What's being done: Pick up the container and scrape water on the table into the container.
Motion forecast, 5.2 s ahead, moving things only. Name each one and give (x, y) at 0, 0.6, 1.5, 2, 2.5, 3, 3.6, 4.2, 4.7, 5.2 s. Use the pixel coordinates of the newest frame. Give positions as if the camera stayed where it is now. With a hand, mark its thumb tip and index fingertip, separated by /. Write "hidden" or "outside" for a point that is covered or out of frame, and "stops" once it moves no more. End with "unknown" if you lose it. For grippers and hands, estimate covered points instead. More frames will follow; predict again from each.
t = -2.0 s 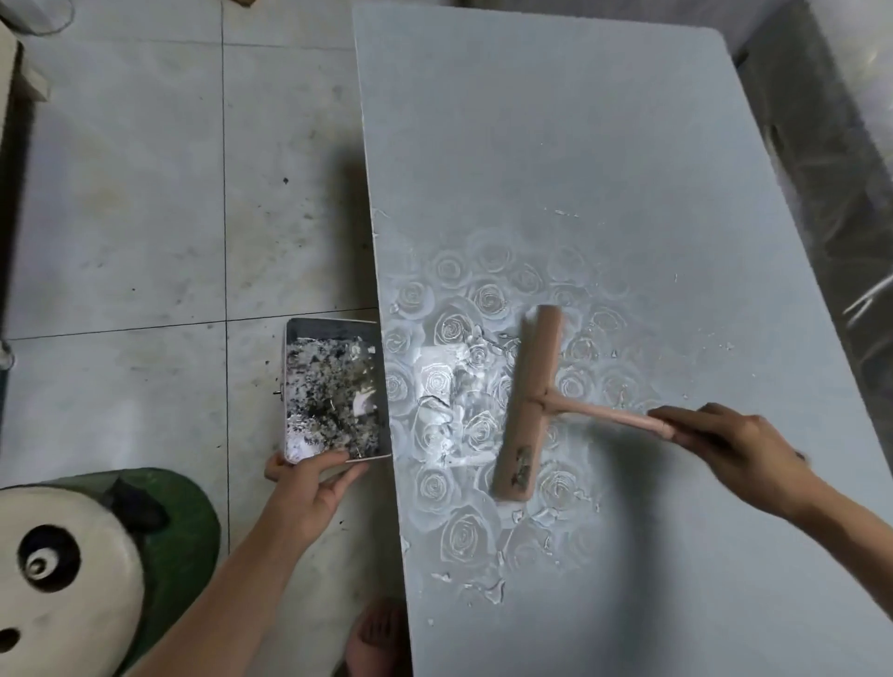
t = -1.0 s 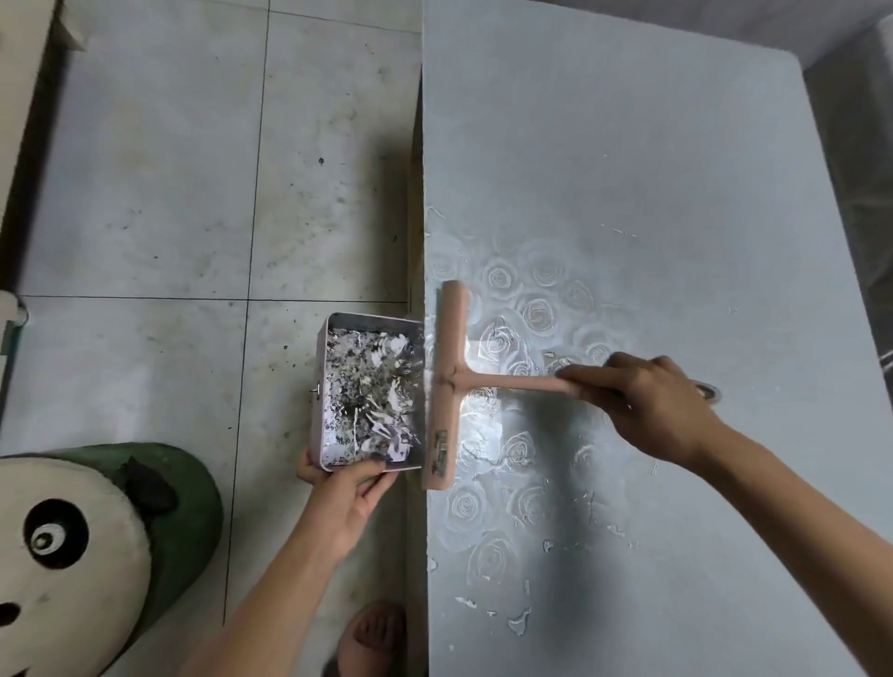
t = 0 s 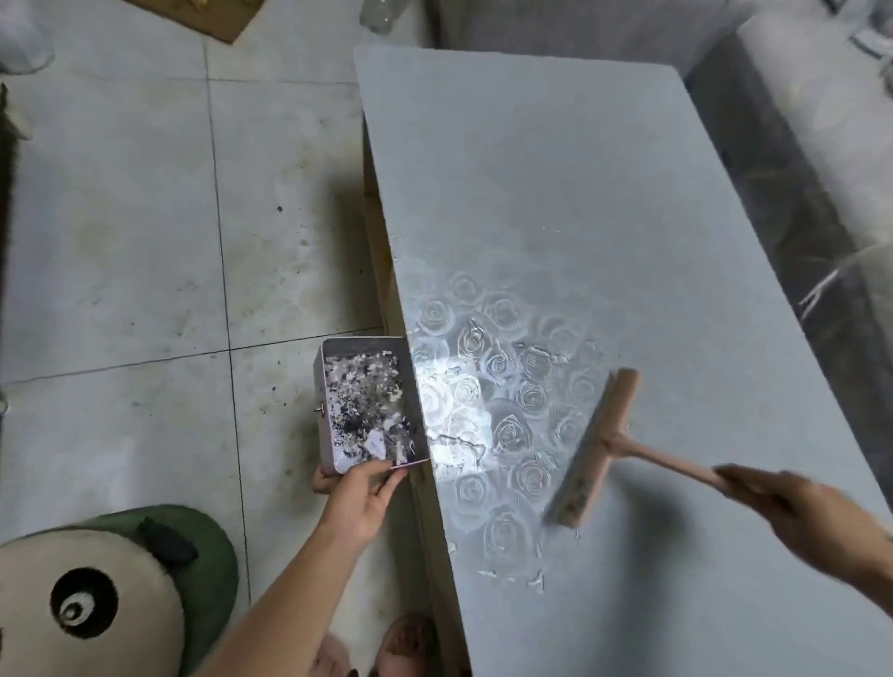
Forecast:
purple rectangular tin container: (373, 405) (367, 379) (363, 363) (363, 358) (323, 302) (295, 149) (291, 14) outside outside outside
pink squeegee: (635, 449) (595, 382) (462, 323) (451, 297) (573, 259) (507, 78) (425, 2) outside outside outside
left hand: (392, 469)/(369, 453) (386, 438)/(375, 430) (386, 427)/(375, 413) (385, 421)/(382, 408) (342, 365)/(333, 358) (275, 201)/(284, 202) (252, 32)/(258, 35) outside outside/(254, 12) outside/(254, 19)
right hand: (732, 485)/(712, 462) (688, 416)/(668, 396) (542, 328)/(514, 312) (531, 306)/(503, 292) (638, 322)/(627, 293) (552, 121)/(543, 111) (444, 31)/(440, 33) outside outside outside

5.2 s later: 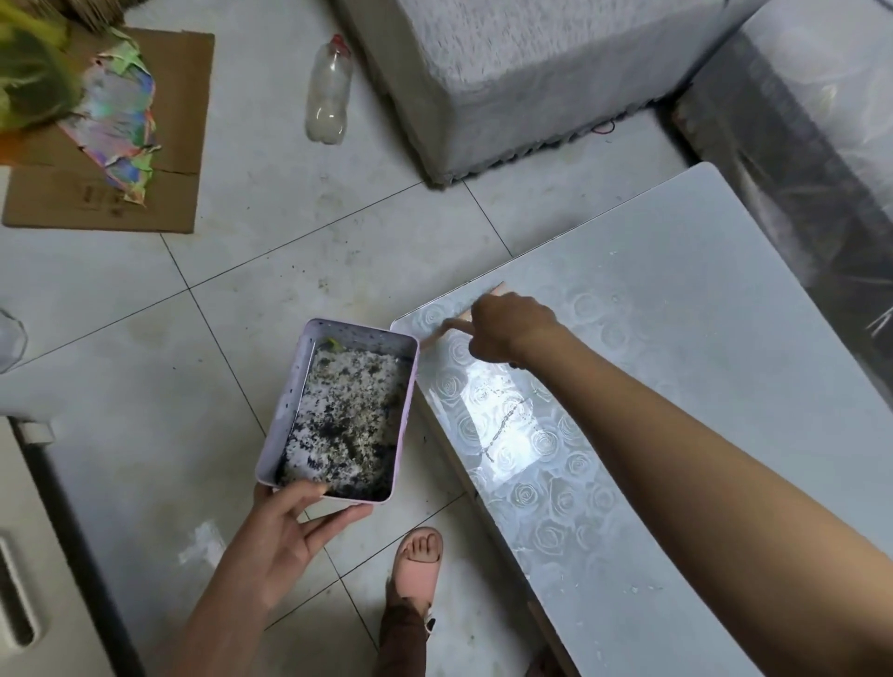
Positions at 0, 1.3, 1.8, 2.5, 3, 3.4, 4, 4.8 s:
purple rectangular tin container: (342, 410) (483, 371) (511, 323) (538, 289) (549, 287) (498, 280) (475, 276) (618, 413)
pink squeegee: (458, 325) (648, 246) (688, 303) (660, 331) (662, 412) (579, 252) (575, 321) (793, 646)
left hand: (326, 492)/(323, 447) (479, 440)/(470, 421) (501, 383)/(494, 370) (506, 340)/(496, 323) (509, 325)/(504, 302) (464, 320)/(461, 292) (438, 311)/(438, 288) (573, 468)/(576, 463)
right hand: (480, 330)/(480, 327) (677, 270)/(663, 279) (718, 317)/(693, 326) (674, 371)/(654, 317) (681, 458)/(663, 396) (599, 277)/(581, 268) (592, 365)/(578, 315) outside

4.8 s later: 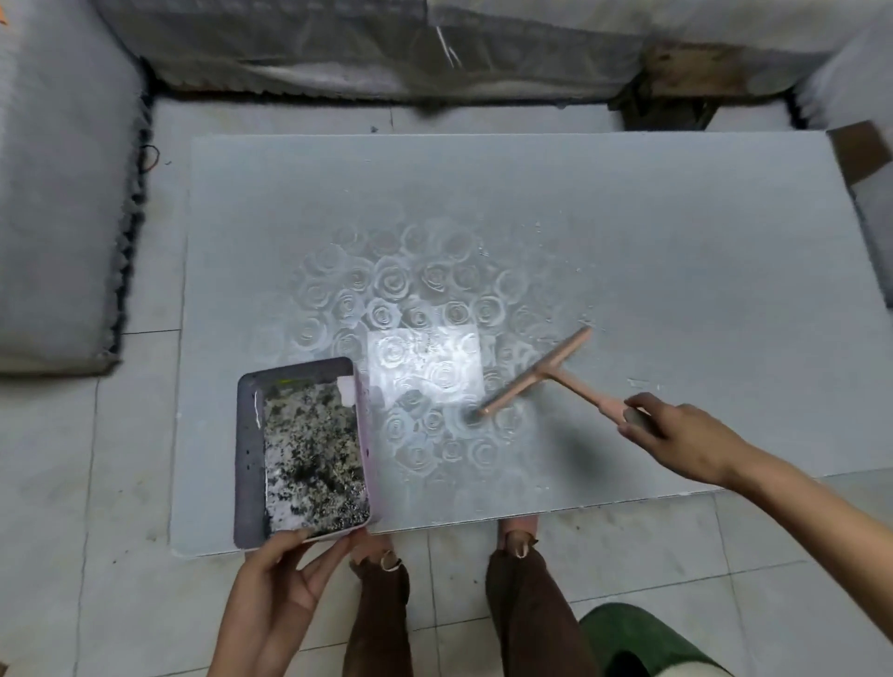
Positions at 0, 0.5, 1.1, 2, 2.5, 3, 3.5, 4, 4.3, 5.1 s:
purple rectangular tin container: (303, 454) (509, 417) (582, 374) (593, 371) (550, 374) (487, 381) (445, 394) (428, 395) (433, 395) (523, 391)
pink squeegee: (565, 380) (746, 446) (790, 478) (705, 411) (681, 379) (628, 386) (602, 357) (564, 373) (645, 292) (582, 243)
left hand: (313, 537)/(323, 518) (530, 486)/(540, 478) (596, 439)/(589, 420) (599, 435)/(618, 424) (565, 438)/(576, 423) (512, 445)/(507, 417) (472, 457)/(467, 428) (458, 455)/(467, 435) (479, 448)/(458, 418) (579, 419)/(559, 408)
right hand: (620, 424)/(624, 409) (862, 490)/(874, 492) (891, 517)/(880, 510) (780, 421)/(767, 418) (740, 384)/(730, 376) (699, 382)/(685, 371) (655, 358)/(653, 351) (620, 356)/(619, 352) (717, 264)/(717, 263) (623, 208)/(619, 208)

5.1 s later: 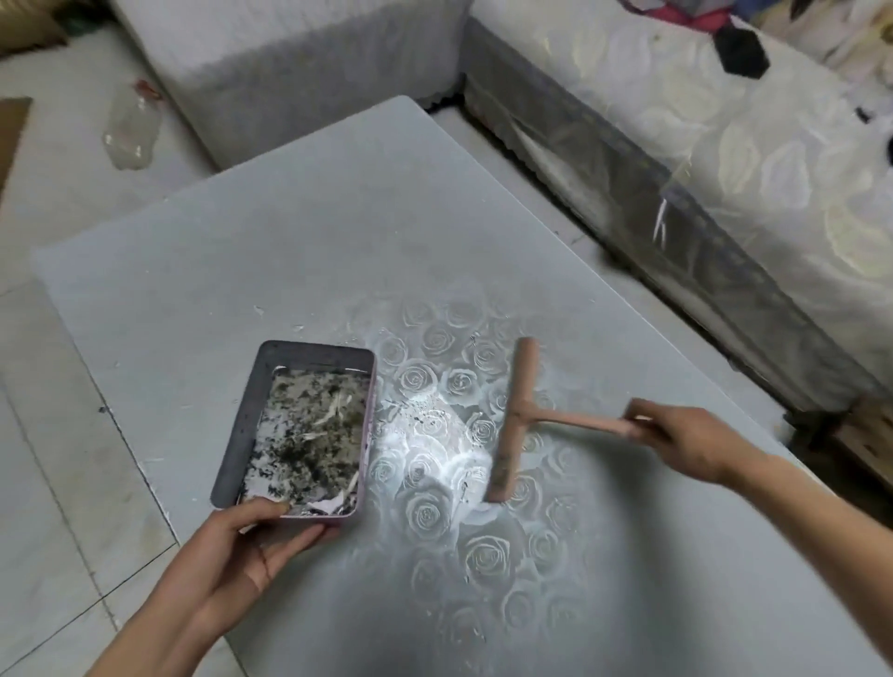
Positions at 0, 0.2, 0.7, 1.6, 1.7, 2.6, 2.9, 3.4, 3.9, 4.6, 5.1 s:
purple rectangular tin container: (297, 430) (295, 412) (239, 391) (123, 402) (105, 408) outside (54, 517) (107, 492) (109, 495) (103, 481) (75, 495)
pink squeegee: (550, 416) (539, 376) (470, 365) (405, 405) (363, 405) (331, 422) (323, 401) (264, 409) (175, 415) (160, 347) (23, 400)
left hand: (293, 520)/(309, 495) (292, 499)/(308, 479) (246, 471)/(250, 463) (132, 481)/(128, 467) (121, 485)/(116, 473) (17, 576)/(30, 551) (87, 573)/(81, 552) (138, 548)/(117, 532) (142, 550)/(121, 534) (136, 533)/(130, 515) (111, 546)/(98, 532)
right hand: (622, 428)/(619, 425) (639, 372)/(640, 371) (545, 339)/(544, 338) (467, 385)/(464, 384) (431, 382)/(430, 379) (389, 400)/(396, 399) (390, 389)/(386, 385) (325, 389)/(329, 385) (237, 383)/(247, 382) (186, 309)/(201, 308) (113, 373)/(116, 370)

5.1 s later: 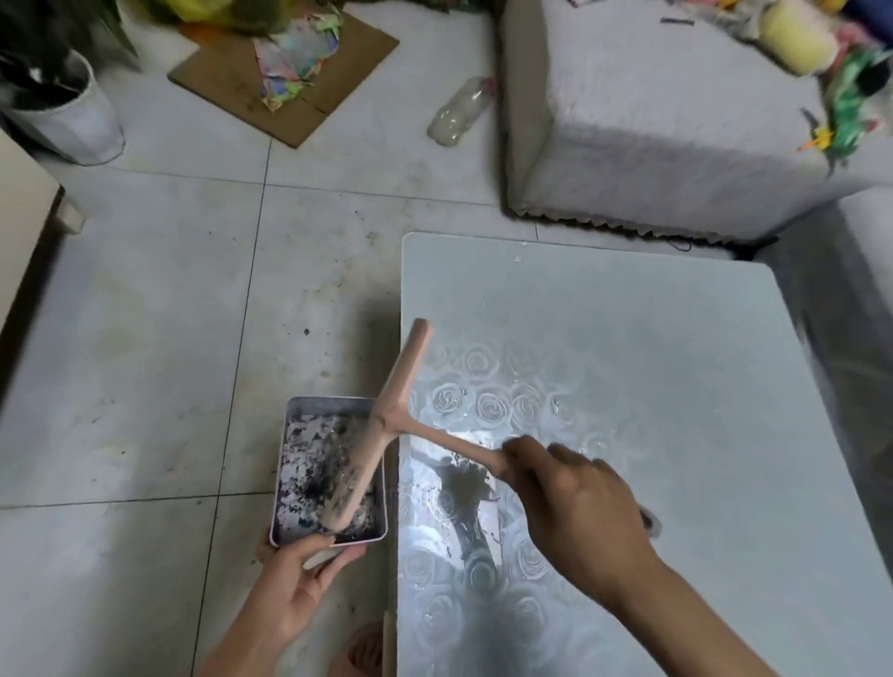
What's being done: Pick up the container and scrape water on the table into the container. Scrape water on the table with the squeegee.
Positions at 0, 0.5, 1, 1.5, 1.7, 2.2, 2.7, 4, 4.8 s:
purple rectangular tin container: (329, 470) (167, 555) outside hidden hidden outside hidden hidden hidden
pink squeegee: (419, 430) (386, 606) hidden hidden hidden hidden hidden outside (507, 232)
left hand: (335, 545)/(331, 523) (146, 660)/(134, 668) outside unknown
right hand: (513, 470)/(512, 465) outside unknown

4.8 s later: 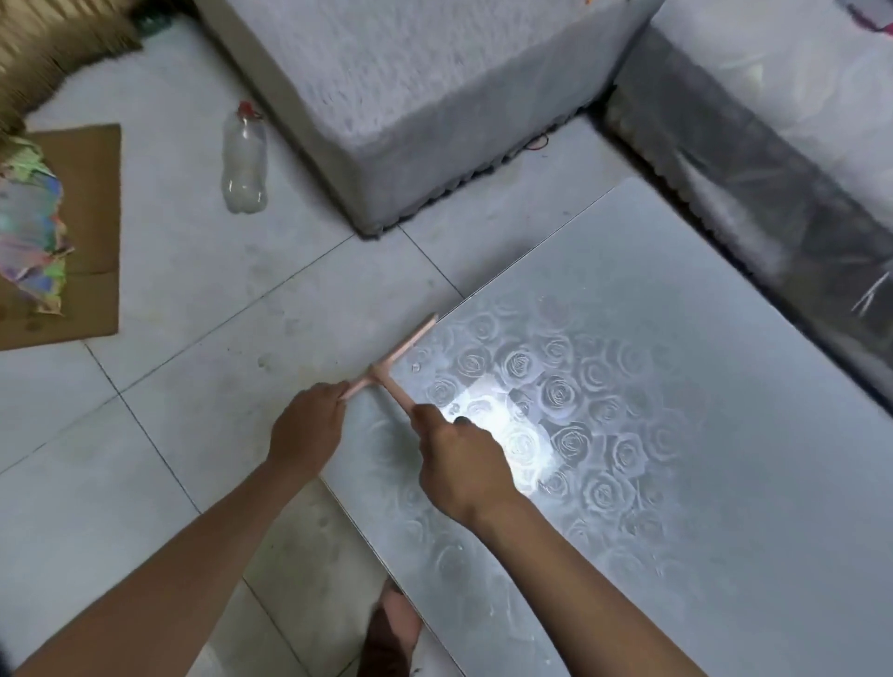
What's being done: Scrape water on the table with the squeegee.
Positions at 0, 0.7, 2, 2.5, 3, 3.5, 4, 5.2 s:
pink squeegee: (391, 385) (375, 410) (373, 387) (362, 393) (358, 413) (403, 448) (474, 499) (395, 424)
left hand: (338, 398)/(341, 383) (322, 436)/(332, 420) (317, 414)/(329, 401) (298, 413)/(303, 397) (291, 404)/(310, 407) (292, 441)/(296, 440) (285, 518)/(303, 472) (360, 412)/(357, 397)
right hand: (434, 437)/(420, 409) (415, 467)/(395, 435) (408, 423)/(372, 386) (423, 432)/(366, 375) (418, 446)/(367, 394) (479, 500)/(428, 432) (536, 545)/(475, 465) (448, 491)/(435, 450)

